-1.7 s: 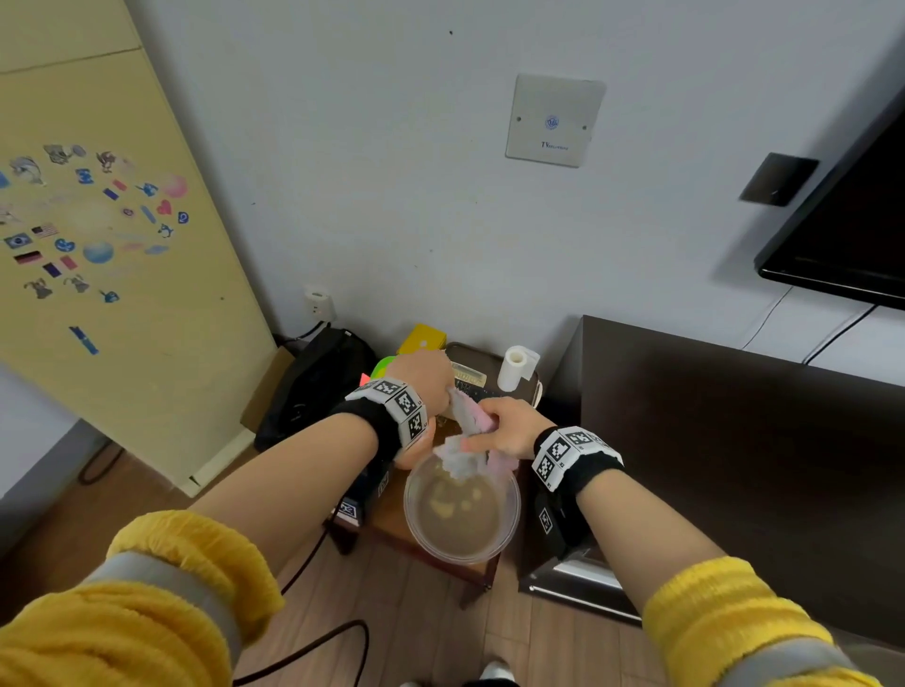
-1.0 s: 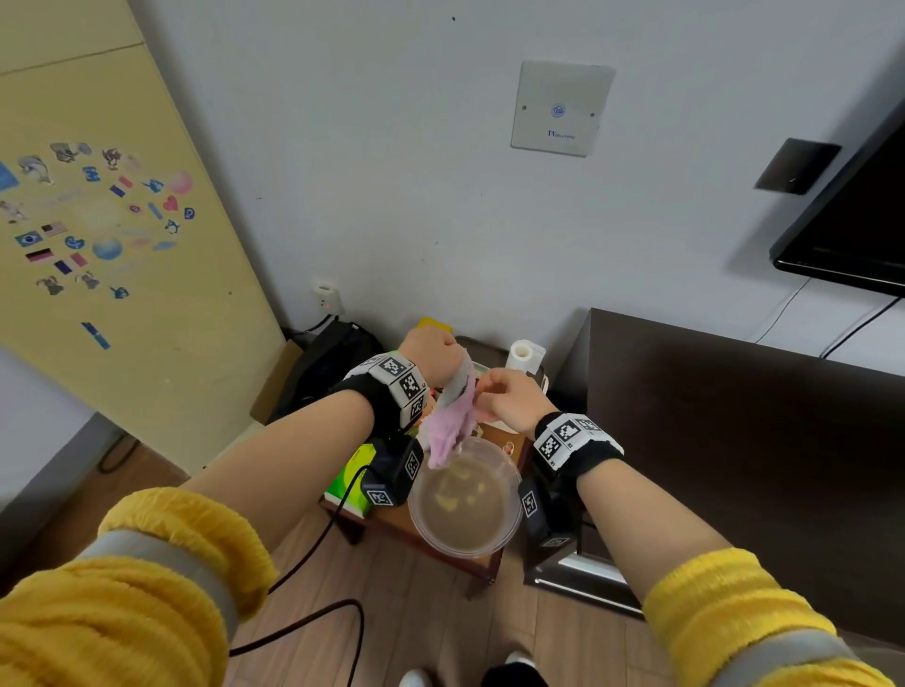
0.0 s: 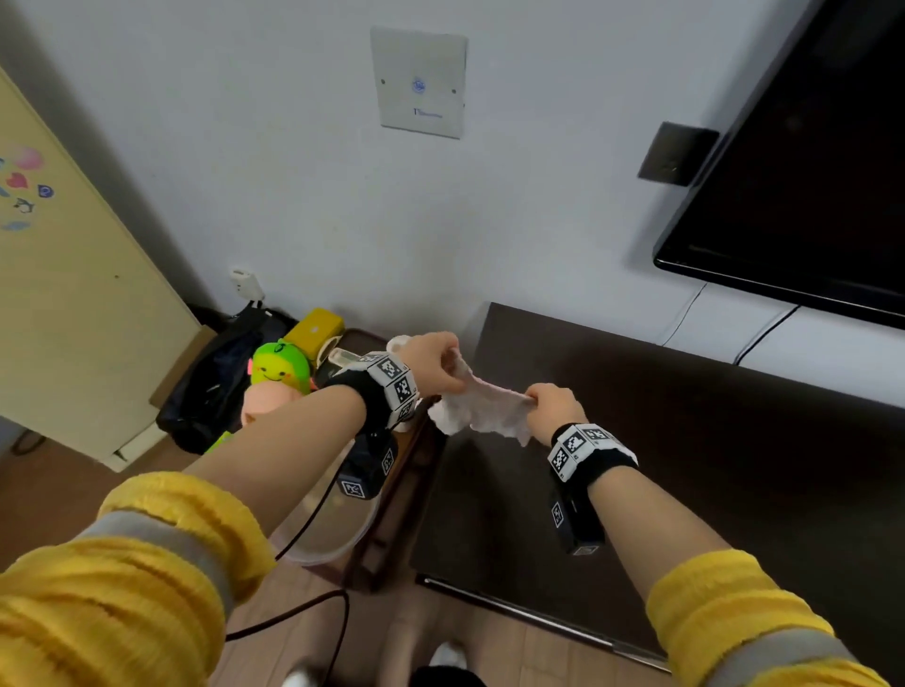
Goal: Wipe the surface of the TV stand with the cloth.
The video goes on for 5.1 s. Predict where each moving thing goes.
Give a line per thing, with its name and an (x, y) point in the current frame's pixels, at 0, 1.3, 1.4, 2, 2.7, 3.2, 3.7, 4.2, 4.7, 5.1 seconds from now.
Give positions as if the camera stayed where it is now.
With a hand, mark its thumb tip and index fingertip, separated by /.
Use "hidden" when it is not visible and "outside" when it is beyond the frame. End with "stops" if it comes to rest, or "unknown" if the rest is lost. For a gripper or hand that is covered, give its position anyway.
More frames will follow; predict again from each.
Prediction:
pink and grey cloth: (485, 408) (497, 552) (496, 557) (500, 531) (488, 537) (513, 427) (535, 331) (555, 330) (547, 373) (530, 463)
left hand: (467, 386)/(450, 373) (417, 569)/(416, 563) (418, 567)/(413, 562) (487, 535)/(500, 501) (471, 544)/(471, 510) (507, 434)/(504, 409) (529, 338)/(530, 319) (549, 336)/(549, 317) (539, 382)/(540, 359) (520, 474)/(522, 444)
right hand: (536, 420)/(522, 408) (555, 622)/(543, 624) (551, 618)/(541, 621) (504, 548)/(512, 513) (481, 549)/(496, 515) (507, 439)/(513, 415) (534, 337)/(537, 321) (554, 335)/(558, 319) (544, 380)/(551, 360) (526, 473)/(535, 446)

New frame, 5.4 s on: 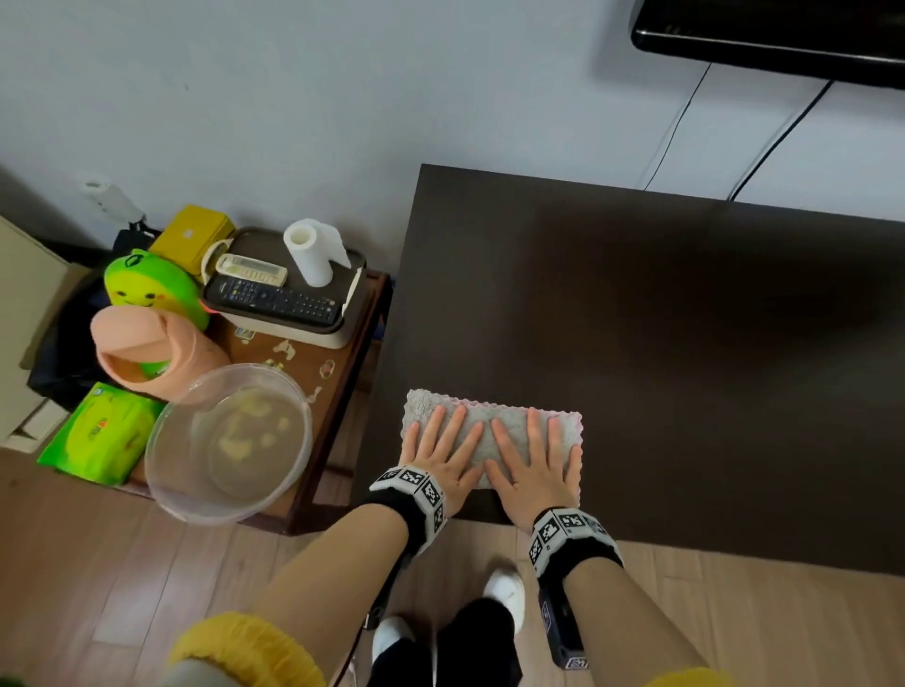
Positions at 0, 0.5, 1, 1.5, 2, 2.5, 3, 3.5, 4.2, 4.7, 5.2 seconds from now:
pink and grey cloth: (491, 443) (553, 453) (567, 353) (573, 235) (593, 200) (639, 228) (646, 300) (635, 446) (682, 475) (685, 369) (695, 250)
left hand: (479, 464)/(476, 418) (547, 478)/(538, 429) (559, 370)/(553, 334) (568, 243)/(563, 218) (589, 205)/(582, 184) (636, 235)/(625, 210) (640, 309)/(631, 278) (637, 463)/(612, 418) (675, 493)/(666, 446) (679, 381)/(672, 345) (692, 256)/(682, 230)
right hand: (488, 461)/(497, 418) (550, 477)/(555, 429) (564, 368)/(564, 334) (569, 245)/(573, 221) (594, 208)/(594, 187) (639, 239)/(639, 212) (647, 312)/(646, 280) (631, 466)/(629, 421) (681, 496)/(679, 448) (681, 383)/(681, 348) (693, 261)/(693, 233)

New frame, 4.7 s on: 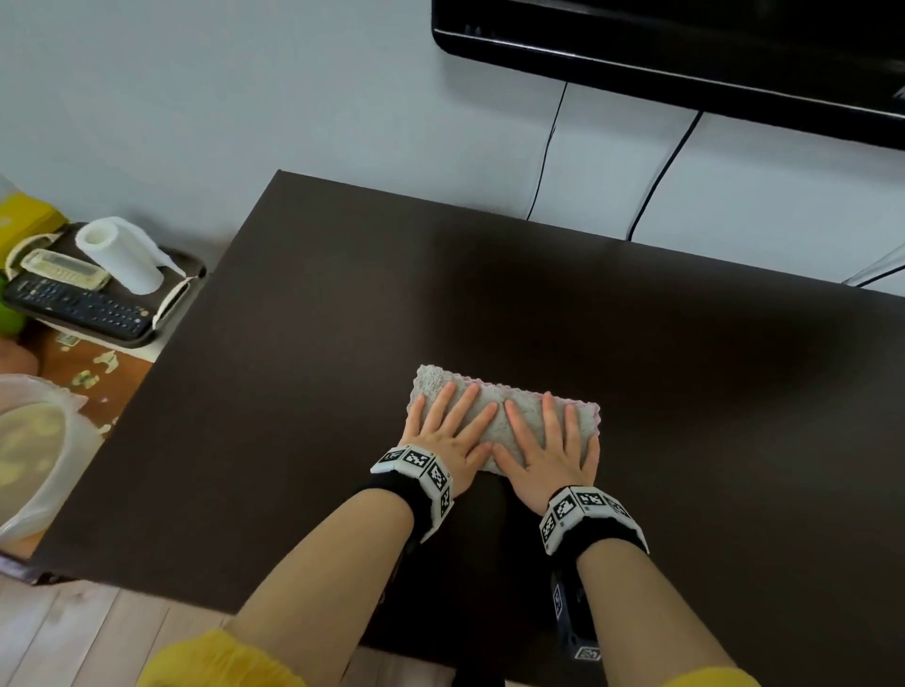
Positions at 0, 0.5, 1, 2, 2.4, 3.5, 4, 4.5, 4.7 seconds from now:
pink and grey cloth: (503, 426) (556, 288) (584, 255) (575, 507) (616, 628) (701, 447) (683, 303) (695, 273) (715, 284)
left hand: (490, 441)/(494, 396) (548, 295)/(546, 265) (578, 260)/(574, 235) (564, 528)/(559, 475) (612, 665)/(594, 589) (693, 447)/(685, 402) (685, 311)/(673, 275) (695, 275)/(689, 246) (712, 288)/(709, 257)
right hand: (493, 443)/(508, 400) (550, 300)/(559, 269) (583, 264)/(588, 237) (572, 527)/(583, 473) (616, 656)/(625, 583) (708, 442)/(706, 402) (683, 299)/(681, 270) (691, 278)/(692, 249) (711, 286)/(713, 259)

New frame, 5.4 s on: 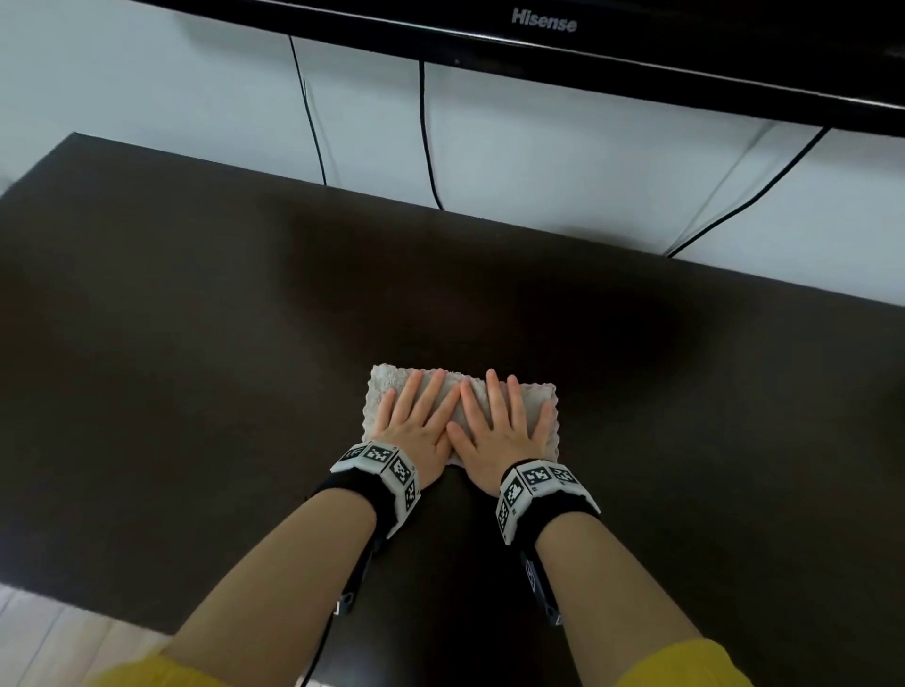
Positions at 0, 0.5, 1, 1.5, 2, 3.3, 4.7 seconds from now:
pink and grey cloth: (461, 419) (430, 552) (443, 669) (550, 589) (603, 355) (660, 362) outside
left hand: (463, 442)/(458, 379) (424, 585)/(425, 501) outside/(427, 619) (551, 605)/(553, 536) (606, 365)/(598, 318) (660, 367)/(662, 325) outside/(766, 661)
right hand: (452, 425)/(465, 381) (417, 558)/(440, 497) outside/(453, 617) (545, 597)/(553, 537) (600, 361)/(600, 325) (661, 363)/(669, 328) outside/(822, 645)

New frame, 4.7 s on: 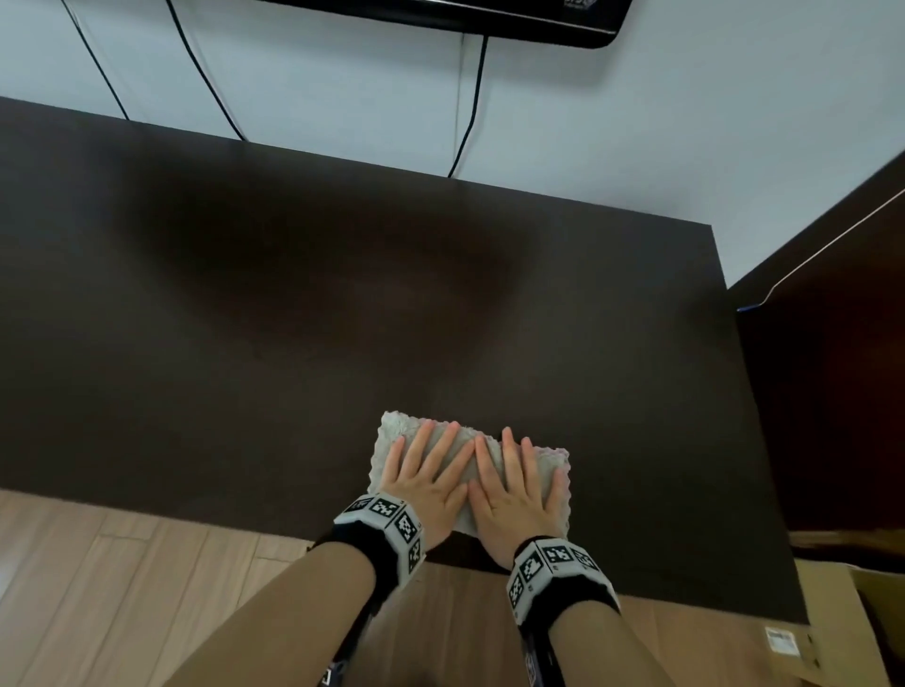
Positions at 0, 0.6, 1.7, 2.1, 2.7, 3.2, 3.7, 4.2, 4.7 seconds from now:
pink and grey cloth: (471, 479) (498, 342) (533, 211) (589, 223) (649, 239) (658, 284) (676, 397) (689, 538) (696, 552)
left hand: (460, 507)/(455, 469) (493, 340)/(497, 307) (530, 205)/(530, 185) (589, 217)/(587, 197) (651, 236)/(648, 216) (657, 285)/(653, 258) (675, 398)/(670, 362) (692, 545)/(689, 492) (710, 563)/(690, 500)
right hand: (469, 487)/(478, 441) (498, 345)/(502, 312) (538, 208)/(533, 188) (594, 220)/(590, 200) (654, 240)/(651, 218) (662, 285)/(656, 260) (680, 401)/(677, 366) (691, 549)/(694, 498) (694, 560)/(701, 507)

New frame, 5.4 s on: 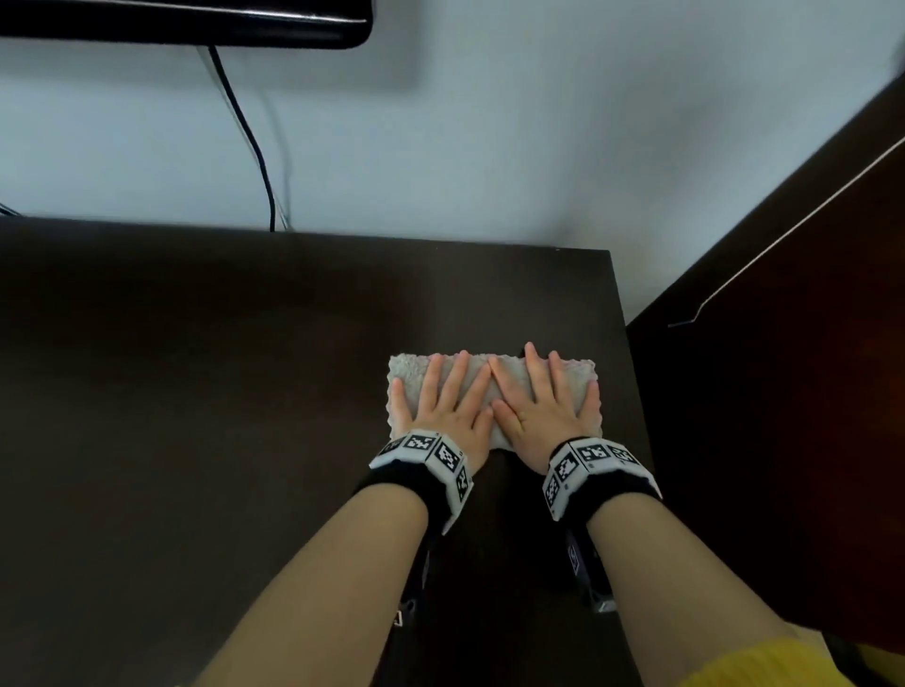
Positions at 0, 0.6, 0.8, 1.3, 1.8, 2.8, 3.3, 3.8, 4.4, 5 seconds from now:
pink and grey cloth: (493, 401) (456, 265) (449, 284) (380, 484) (310, 673) outside outside outside outside outside
left hand: (489, 403)/(485, 360) (449, 262)/(453, 235) (442, 285)/(446, 253) (369, 490)/(379, 436) outside/(306, 609) outside outside outside outside outside
right hand: (496, 400)/(494, 357) (455, 261)/(454, 233) (448, 283)/(448, 253) (377, 489)/(388, 435) outside/(319, 608) outside outside outside outside outside

